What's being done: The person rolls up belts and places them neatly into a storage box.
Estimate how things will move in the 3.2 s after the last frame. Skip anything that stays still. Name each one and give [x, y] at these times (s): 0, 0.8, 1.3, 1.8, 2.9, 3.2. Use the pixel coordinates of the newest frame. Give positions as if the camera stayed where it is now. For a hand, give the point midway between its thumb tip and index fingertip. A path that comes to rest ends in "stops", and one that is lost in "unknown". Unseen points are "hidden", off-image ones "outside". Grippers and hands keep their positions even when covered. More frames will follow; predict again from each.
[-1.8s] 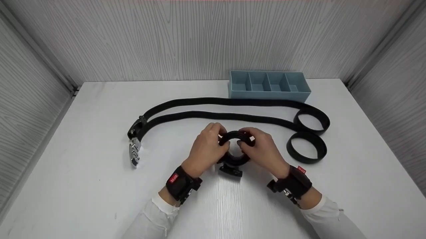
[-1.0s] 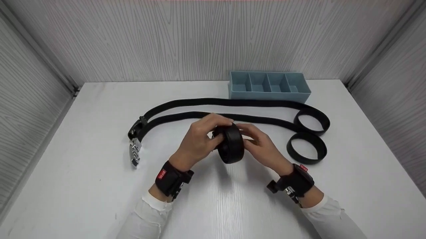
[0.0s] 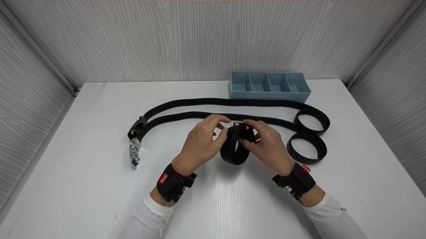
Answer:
black belt with dark metal buckle: [235, 143] [234, 142] [236, 146] [236, 152] [243, 133] hidden
left hand: [226, 123] [231, 131] [229, 128] [229, 138] [230, 124] unknown
right hand: [240, 128] [238, 131] [236, 131] [239, 137] [244, 121] unknown

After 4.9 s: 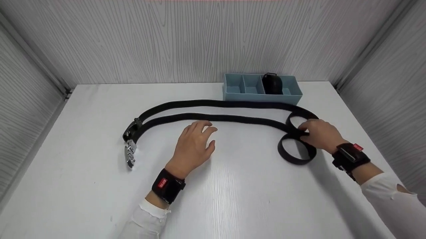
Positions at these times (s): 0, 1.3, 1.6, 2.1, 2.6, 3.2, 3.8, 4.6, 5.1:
black belt with shiny silver buckle: [228, 118] [227, 114] [229, 117] [233, 120] [232, 120] [233, 121] [235, 123] [233, 126] [232, 126]
left hand: [211, 132] [215, 146] [211, 152] [215, 146] [214, 149] [216, 147] [219, 138] [217, 149] [218, 149]
right hand: [296, 130] [225, 139] [228, 145] [227, 154] [224, 148] [224, 154] [225, 149] stops

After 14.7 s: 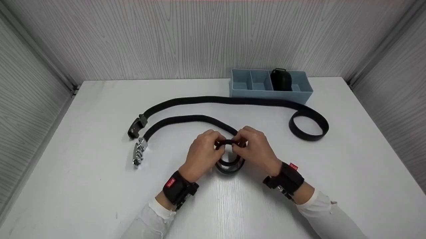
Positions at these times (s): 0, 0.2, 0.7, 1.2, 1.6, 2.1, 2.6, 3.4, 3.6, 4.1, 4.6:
black belt with shiny silver buckle: [233, 131] [233, 131] [232, 131] [232, 132] [231, 132] [231, 132] [228, 137] [228, 139] [228, 138] [227, 141] [227, 137]

